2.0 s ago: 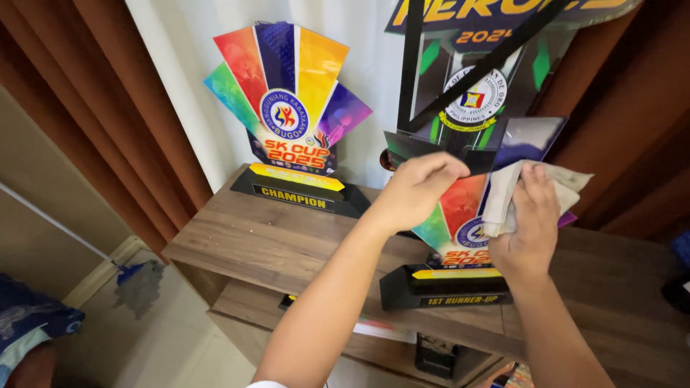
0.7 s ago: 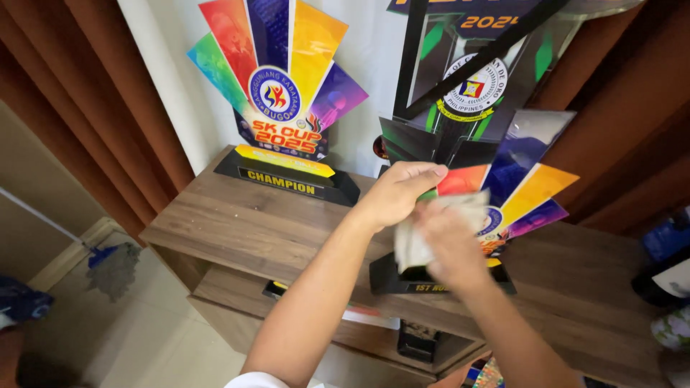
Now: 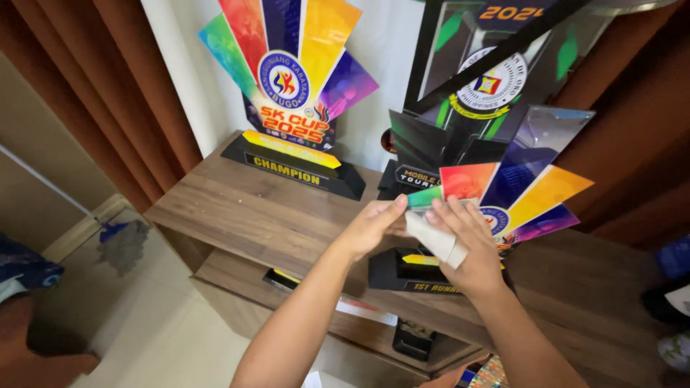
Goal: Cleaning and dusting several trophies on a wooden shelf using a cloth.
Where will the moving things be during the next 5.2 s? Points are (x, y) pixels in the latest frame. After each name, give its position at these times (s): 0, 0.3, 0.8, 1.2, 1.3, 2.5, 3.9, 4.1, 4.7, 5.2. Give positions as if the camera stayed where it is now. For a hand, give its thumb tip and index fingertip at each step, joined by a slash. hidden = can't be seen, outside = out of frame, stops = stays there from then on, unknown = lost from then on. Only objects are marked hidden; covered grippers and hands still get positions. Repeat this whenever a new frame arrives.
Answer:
colorful fan-shaped 1st runner-up trophy: (493, 220) (476, 217) (475, 217) (473, 217) (472, 217) (475, 222) (476, 219) (478, 219) (480, 214) (485, 214)
white cleaning cloth: (440, 237) (429, 263) (420, 275) (454, 272) (438, 277) (549, 252) (447, 271) (432, 267) (455, 266) (434, 260)
left hand: (401, 198)/(423, 213) (400, 202)/(419, 216) (416, 238)/(425, 242) (417, 243)/(422, 239) (417, 243)/(421, 240) (435, 239)/(427, 242) (430, 239)/(424, 240) (423, 242)/(424, 237) (412, 241)/(417, 231) (421, 240)/(422, 227)
right hand: (431, 248)/(425, 219) (435, 270)/(420, 246) (426, 281)/(423, 259) (444, 277)/(452, 264) (433, 281)/(439, 265) (531, 249)/(549, 244) (451, 300)/(445, 268) (421, 291)/(415, 264) (461, 283)/(453, 260) (431, 280)/(428, 254)

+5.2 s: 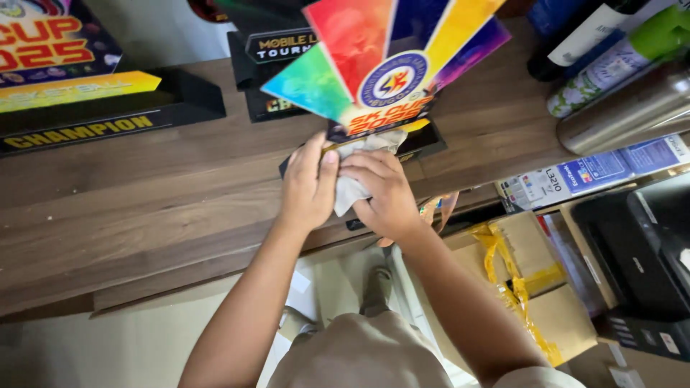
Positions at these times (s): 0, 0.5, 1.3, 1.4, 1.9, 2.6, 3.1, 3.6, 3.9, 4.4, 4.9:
colorful fan-shaped 1st runner-up trophy: (394, 82) (372, 89) (294, 138) (275, 145) (250, 146) (231, 178) (193, 181) (188, 183) (185, 179) (188, 158) (213, 145)
white cleaning cloth: (358, 170) (455, 133) (399, 185) (384, 195) (346, 250) (315, 267) (250, 173) (223, 239) (238, 204) (246, 256) (283, 270)
left hand: (333, 156)/(325, 135) (339, 166)/(324, 150) (285, 218)/(235, 181) (269, 221)/(217, 186) (280, 249)/(234, 229) (280, 270)/(217, 247) (236, 278)/(180, 263) (225, 284)/(164, 263) (221, 281)/(157, 264) (226, 279)/(157, 262) (266, 295)/(185, 273)
right hand: (365, 194)/(349, 169) (454, 144)/(450, 124) (374, 225)/(380, 168) (361, 236)/(368, 177) (316, 286)/(334, 230) (312, 277)/(294, 257) (257, 177)/(261, 166) (218, 236)/(216, 223) (224, 185)/(225, 170) (211, 220)/(211, 197) (258, 249)/(259, 229)

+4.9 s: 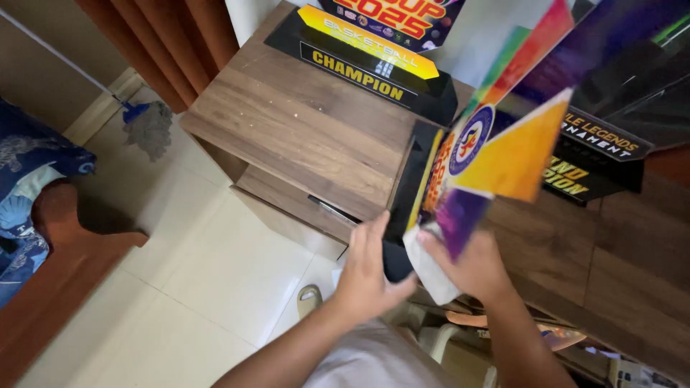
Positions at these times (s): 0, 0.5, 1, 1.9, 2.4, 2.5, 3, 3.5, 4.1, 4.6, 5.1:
colorful fan-shaped 1st runner-up trophy: (470, 142) (470, 141) (467, 153) (651, 221) outside outside outside outside outside outside outside
white cleaning cloth: (431, 265) (486, 273) (524, 269) (633, 341) outside outside outside outside outside stops
left hand: (413, 272)/(383, 212) (461, 296)/(446, 236) (412, 217)/(401, 186) (525, 263)/(523, 208) (647, 281)/(643, 227) (659, 281)/(657, 227) (681, 245)/(686, 197) (669, 240)/(660, 194) (665, 238)/(657, 195) (665, 240)/(653, 197) (656, 237)/(645, 197)
right hand: (426, 236)/(435, 222) (478, 242)/(480, 228) (524, 233)/(521, 217) outside outside outside outside outside outside outside outside

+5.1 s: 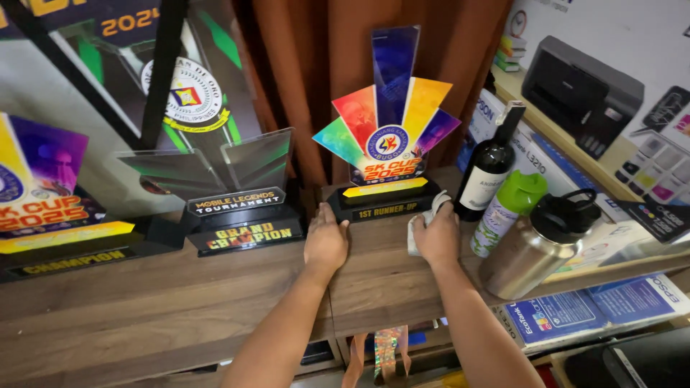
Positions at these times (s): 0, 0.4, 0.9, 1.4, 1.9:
white cleaning cloth: (422, 225) (403, 232) (377, 234) (101, 325) (211, 269)
left hand: (346, 221)/(323, 202) (341, 250)/(314, 226) (279, 330)/(289, 303) (84, 343)/(101, 311) (62, 353)/(61, 315)
right hand: (420, 215)/(443, 203) (397, 237)/(412, 216) (366, 248)/(383, 223) (103, 348)/(113, 314) (201, 277)/(218, 252)

